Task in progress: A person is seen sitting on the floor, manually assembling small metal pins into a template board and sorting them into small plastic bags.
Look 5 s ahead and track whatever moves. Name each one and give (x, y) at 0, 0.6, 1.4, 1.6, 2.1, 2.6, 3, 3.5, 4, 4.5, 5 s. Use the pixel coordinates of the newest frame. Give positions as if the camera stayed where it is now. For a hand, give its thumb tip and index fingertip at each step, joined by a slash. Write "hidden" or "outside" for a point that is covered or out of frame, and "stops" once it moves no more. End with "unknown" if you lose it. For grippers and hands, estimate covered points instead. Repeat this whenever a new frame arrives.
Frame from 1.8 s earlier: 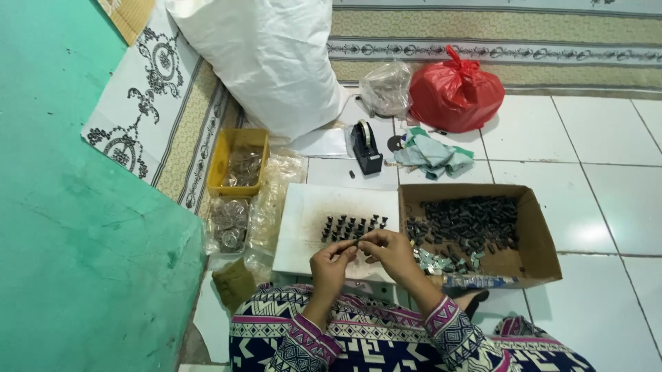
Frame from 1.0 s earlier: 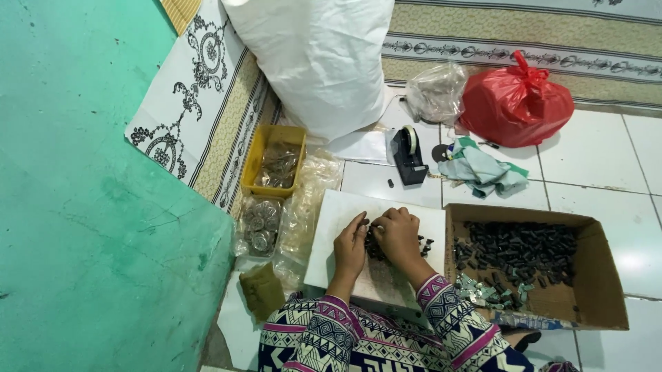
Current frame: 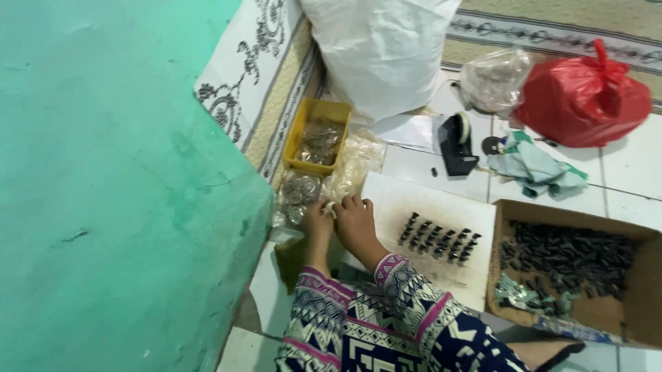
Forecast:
small clear plastic bag: (336, 196) (335, 198) (407, 237) (445, 285) (443, 305) (469, 328) (467, 344) (479, 344) (492, 342) (426, 308) (444, 287)
left hand: (330, 211)/(327, 199) (323, 204)/(330, 211) (370, 254)/(374, 251) (399, 278)/(408, 275) (495, 349)/(476, 338) (461, 344)/(459, 340) outside (463, 339)/(453, 320) outside (407, 290)/(422, 292) (428, 284)/(437, 278)
right hand: (336, 215)/(336, 212) (335, 212)/(339, 217) (460, 225)/(449, 211) (507, 268)/(496, 271) (478, 358)/(493, 355) (505, 356)/(520, 359) (487, 344)/(505, 318) (489, 365)/(492, 320) (488, 358)/(518, 311) (428, 316)/(421, 289) (447, 264)/(460, 220)

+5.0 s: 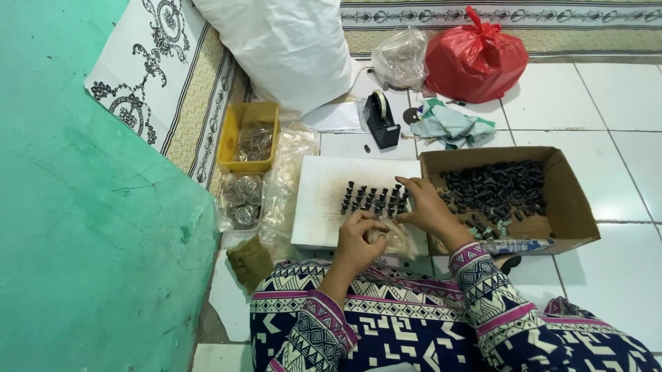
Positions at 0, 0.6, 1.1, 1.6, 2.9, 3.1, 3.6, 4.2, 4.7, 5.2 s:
small clear plastic bag: (393, 237) (385, 231) (380, 231) (386, 232) (383, 226) (382, 226) (383, 224) (378, 228) (373, 222) (381, 227)
bunch of small black pins: (373, 199) (373, 199) (373, 199) (373, 199) (380, 202) (381, 203) (392, 191) (381, 216) (364, 195) (364, 195)
left hand: (379, 238)/(386, 231) (386, 234)/(384, 226) (381, 234)/(382, 221) (379, 232)/(385, 217) (367, 229)/(378, 220) (369, 231)/(377, 216) (377, 230)/(376, 211) (379, 229)/(377, 207) (374, 228)/(372, 203) (368, 229)/(371, 218)
right hand: (395, 220)/(397, 178) (400, 213)/(396, 195) (385, 242)/(379, 215) (389, 226)/(381, 213) (382, 214)/(383, 196) (382, 215)/(383, 200) (391, 200)/(392, 186) (384, 219)/(379, 208) (385, 224)/(383, 211) (390, 207)/(391, 192)

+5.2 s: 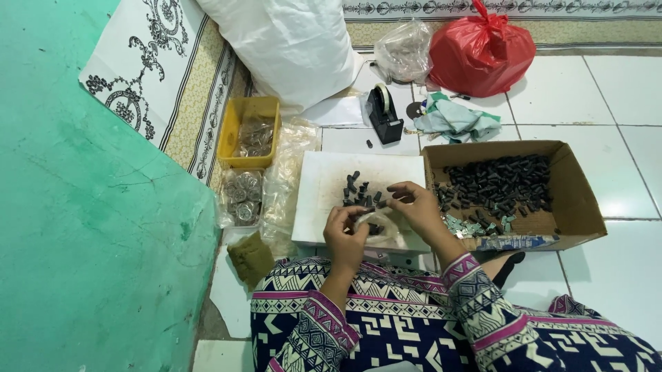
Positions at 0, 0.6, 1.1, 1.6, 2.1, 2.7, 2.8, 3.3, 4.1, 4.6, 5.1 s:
small clear plastic bag: (379, 224) (366, 221) (361, 218) (366, 219) (361, 222) (353, 218) (353, 217) (362, 215) stops
bunch of small black pins: (362, 193) (375, 200) (380, 206) (386, 200) (362, 207) (357, 189) (357, 188) (373, 199) (383, 184) (361, 205) (349, 182)
left hand: (366, 227)/(368, 215) (352, 217)/(350, 207) (348, 208)/(346, 205) (352, 209)/(348, 207) (351, 206)/(350, 204) (336, 211)/(335, 205) (337, 210)/(335, 204) (345, 207)/(345, 202) (356, 209)/(348, 196) (350, 212)/(343, 197) (349, 215)/(344, 198)
right hand: (388, 204)/(389, 189) (369, 211)/(373, 194) (367, 211)/(371, 201) (385, 201)/(390, 194) (362, 216)/(357, 203) (362, 205)/(359, 173) (356, 210)/(354, 182) (364, 210)/(369, 197) (379, 193)/(376, 177) (362, 214)/(356, 198) (360, 198)/(353, 189)

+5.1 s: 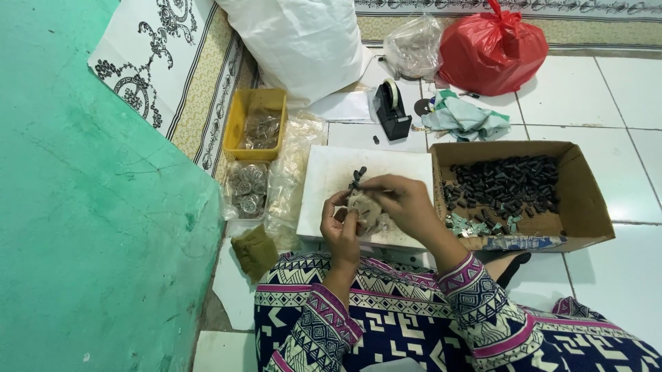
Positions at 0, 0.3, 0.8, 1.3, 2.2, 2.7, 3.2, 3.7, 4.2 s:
small clear plastic bag: (365, 214) (364, 214) (370, 216) (373, 216) (367, 218) (351, 214) (338, 208) (366, 203) (366, 204)
bunch of small black pins: (357, 179) (386, 203) (388, 207) (397, 191) (365, 211) (356, 180) (351, 188) (378, 210) (389, 199)
left hand: (356, 212)/(352, 194) (353, 212)/(348, 197) (359, 207)/(353, 201) (358, 206)/(354, 200) (355, 204)/(352, 200) (343, 213)/(336, 200) (331, 206)/(326, 200) (361, 200)/(356, 191) (363, 201)/(356, 185)
right hand: (368, 194)/(361, 185) (388, 208)/(384, 197) (375, 216)/(377, 203) (396, 193)/(398, 180) (373, 203)/(372, 188) (364, 191)/(363, 179) (344, 199)/(345, 186) (367, 204)/(372, 202) (381, 204)/(382, 195)

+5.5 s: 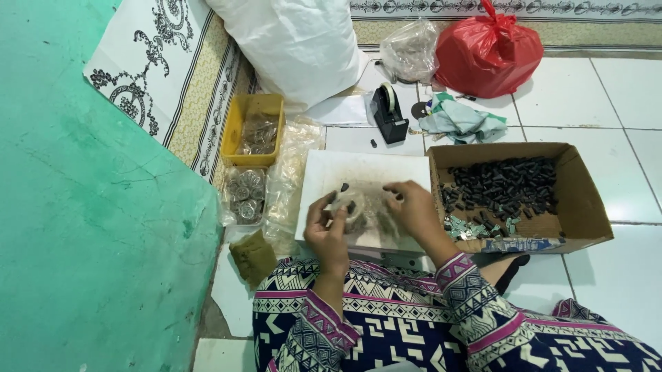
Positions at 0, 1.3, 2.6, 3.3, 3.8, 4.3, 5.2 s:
small clear plastic bag: (354, 211) (353, 222) (408, 231) (408, 230) (396, 227) (394, 210) (384, 202)
bunch of small black pins: hidden (358, 230) (405, 256) (405, 247) (399, 248) (391, 244) (389, 224)
left hand: (348, 209)/(336, 194) (352, 209)/(349, 197) (388, 213)/(396, 204) (386, 204)/(396, 185) (418, 270)/(375, 194) (397, 260)/(381, 222) (372, 171)/(372, 160)
right hand: (388, 201)/(385, 190) (362, 207)/(354, 199) (426, 237)/(430, 223) (436, 211)/(437, 211) (420, 213)/(417, 203) (417, 178)/(422, 159) (385, 170)/(388, 161)

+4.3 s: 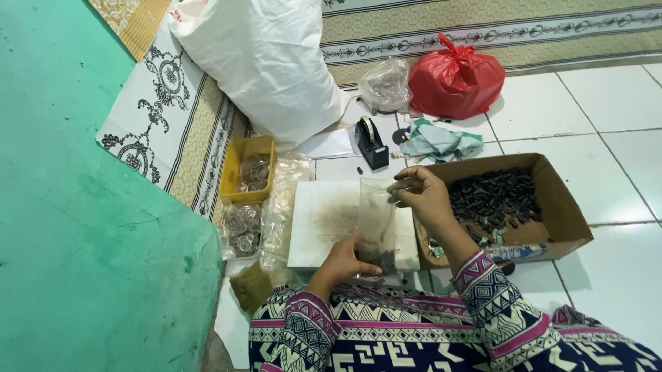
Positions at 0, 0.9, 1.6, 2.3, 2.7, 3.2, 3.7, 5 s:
bunch of small black pins: (376, 259) (377, 242) (376, 243) (373, 239) stops
left hand: (384, 275)/(369, 241) (357, 194)/(356, 184) (345, 201)/(352, 192) (352, 210)/(351, 201) (357, 210)/(359, 214) (368, 223)/(359, 208) stops
right hand: (392, 195)/(395, 178) (370, 193)/(372, 184) (372, 200)/(376, 192) (375, 214)/(372, 201) (381, 211)/(374, 213) (378, 193)/(377, 190) (380, 142)/(384, 145) (382, 150)/(386, 155)

